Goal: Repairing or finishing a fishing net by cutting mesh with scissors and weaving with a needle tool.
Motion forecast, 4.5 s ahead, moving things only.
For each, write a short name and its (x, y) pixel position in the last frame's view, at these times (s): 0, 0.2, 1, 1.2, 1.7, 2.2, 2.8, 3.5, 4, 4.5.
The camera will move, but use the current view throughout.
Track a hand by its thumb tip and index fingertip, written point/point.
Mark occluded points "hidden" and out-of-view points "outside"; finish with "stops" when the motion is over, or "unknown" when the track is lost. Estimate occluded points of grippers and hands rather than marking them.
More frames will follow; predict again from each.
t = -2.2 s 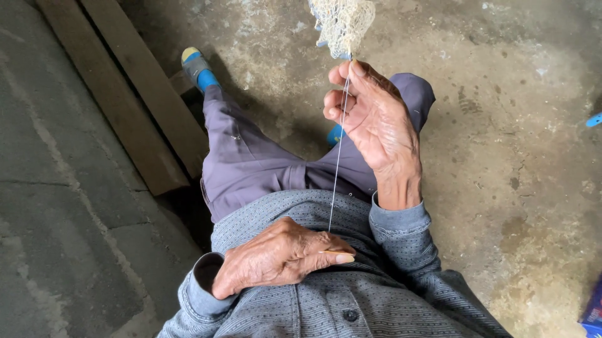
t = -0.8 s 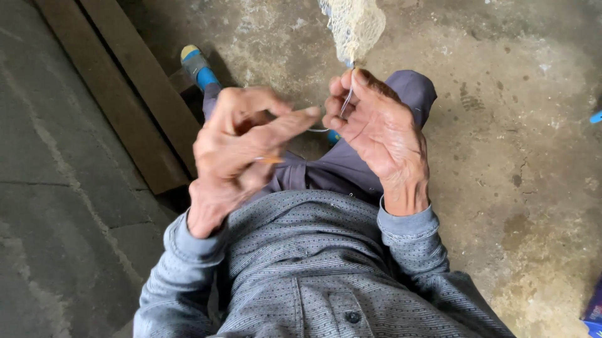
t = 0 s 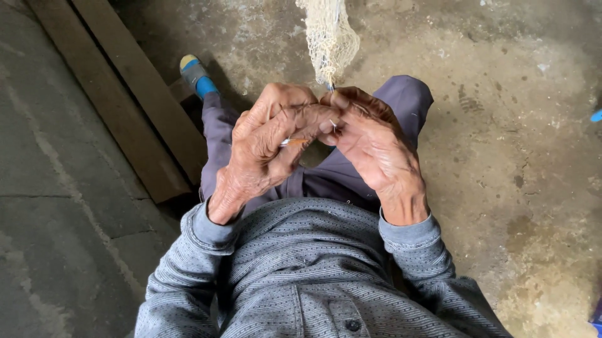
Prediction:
white fishing net: (330, 39) (334, 38) (349, 28) (348, 26) (345, 24) (352, 26) (353, 29) (349, 31) (338, 28) (338, 30)
orange netting needle with thread: (294, 142) (299, 153) (333, 125) (343, 119) (346, 99) (347, 101) (344, 102) (366, 115) (356, 109) (333, 104)
left hand: (310, 128)/(331, 113) (314, 143)/(336, 122) (339, 118)/(366, 93) (321, 97)/(367, 88) (353, 96)/(379, 87) (346, 93)/(371, 97) (351, 94)/(369, 92) (322, 87)/(353, 90) (325, 94)/(347, 92) (316, 97)/(365, 95)
right hand: (343, 107)/(337, 100) (338, 106)/(335, 101) (356, 113)/(358, 105) (367, 112)/(370, 105) (370, 112)/(375, 107) (370, 112)/(377, 108) (369, 111)/(374, 108) (371, 107)/(373, 104) (374, 112)/(374, 103) (365, 113)/(367, 103)

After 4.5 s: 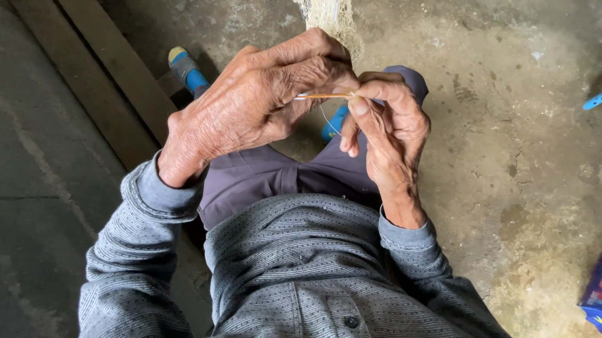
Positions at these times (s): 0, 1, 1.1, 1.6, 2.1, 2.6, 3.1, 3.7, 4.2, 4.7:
white fishing net: (328, 16) (330, 19) (332, 19) (331, 18) (328, 17) (328, 12) (354, 23) (354, 26) (356, 26) (349, 16)
orange netting needle with thread: (325, 96) (333, 101) (336, 102) (334, 95) (326, 93) (318, 85) (325, 122) (328, 153) (321, 137) (336, 122)
left hand: (307, 89)/(358, 86) (303, 87)/(358, 82) (302, 89)/(357, 81) (288, 94)/(345, 79) (286, 89)/(348, 78) (331, 82)/(353, 73) (334, 108)/(360, 84) (333, 99)/(375, 100) (325, 88)/(377, 86) (336, 86)/(378, 79)
right hand: (358, 105)/(360, 95) (361, 102)/(363, 94) (363, 103)/(363, 95) (359, 96)/(357, 88) (358, 89)/(355, 83) (357, 94)/(355, 89) (379, 89)/(377, 92) (386, 93)/(373, 87) (382, 98)/(372, 95) (378, 99)/(372, 88)

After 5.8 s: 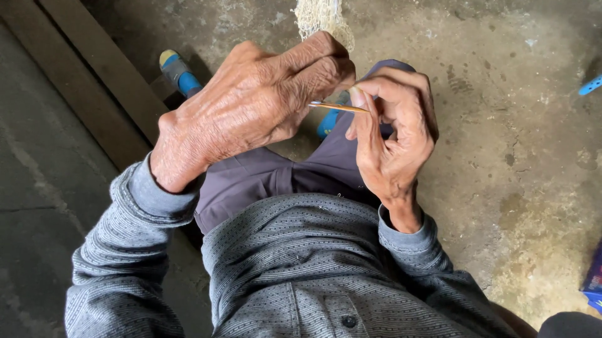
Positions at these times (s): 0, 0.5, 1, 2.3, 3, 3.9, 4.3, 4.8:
white fishing net: (322, 18) (325, 15) (320, 17) (311, 29) (317, 28) (320, 22) (321, 27) (322, 29)
orange netting needle with thread: (340, 107) (332, 93) (318, 83) (280, 107) (283, 90) (276, 105) (284, 117) (277, 123)
left hand: (291, 88)/(353, 74) (302, 84)/(342, 80) (318, 79)/(350, 81) (321, 98)/(338, 69) (325, 82)/(346, 71) (321, 82)/(331, 77) (301, 91)/(321, 67) (306, 92)/(310, 82)
right hand: (365, 92)/(361, 90) (357, 92)/(359, 88) (354, 87)/(346, 83) (352, 84)/(342, 80) (349, 84)/(345, 76) (356, 87)/(351, 80) (348, 88)/(346, 77) (346, 90)/(341, 82)

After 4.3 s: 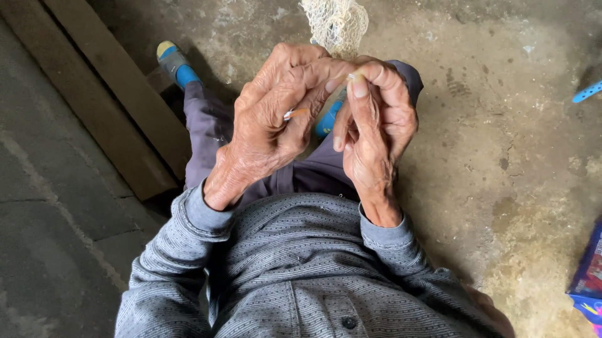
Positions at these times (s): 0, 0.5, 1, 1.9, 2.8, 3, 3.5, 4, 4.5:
white fishing net: (336, 23) (337, 26) (335, 28) (323, 40) (325, 47) (326, 48) (327, 50) (331, 49) (333, 49)
orange netting needle with thread: (294, 114) (288, 119) (282, 125) (279, 122) (286, 140) (289, 141) (288, 141) (286, 148) (260, 164)
left hand: (313, 88)/(335, 64) (320, 89)/(324, 79) (322, 89)/(330, 71) (303, 98)/(309, 96) (299, 120)/(300, 127) (300, 122)/(302, 124) (300, 121)/(301, 125) (307, 130)/(309, 130) (302, 129)/(300, 130)
right hand: (359, 87)/(356, 76) (357, 88)/(352, 80) (350, 90)/(348, 80) (334, 103)/(332, 97) (325, 119)/(326, 111) (325, 120)/(325, 113) (327, 118)/(326, 112) (325, 117)/(324, 111) (333, 117)/(328, 108)

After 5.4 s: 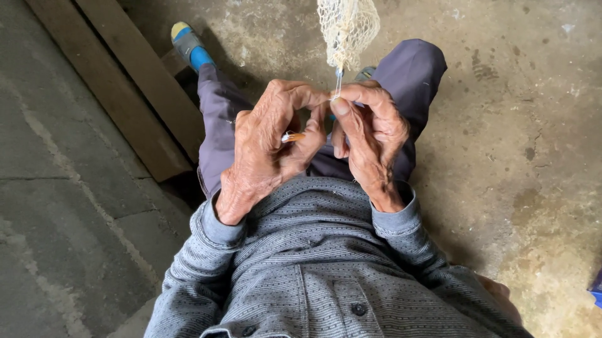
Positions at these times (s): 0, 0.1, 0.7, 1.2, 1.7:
white fishing net: (347, 30) (344, 30) (341, 30) (343, 24) (343, 17)
orange netting needle with thread: (293, 137) (291, 141) (261, 153) (278, 151) (283, 159)
left hand: (313, 109)/(322, 102) (311, 111)/(322, 106) (309, 116)/(307, 107) (314, 101)/(320, 94) (313, 104)/(320, 88)

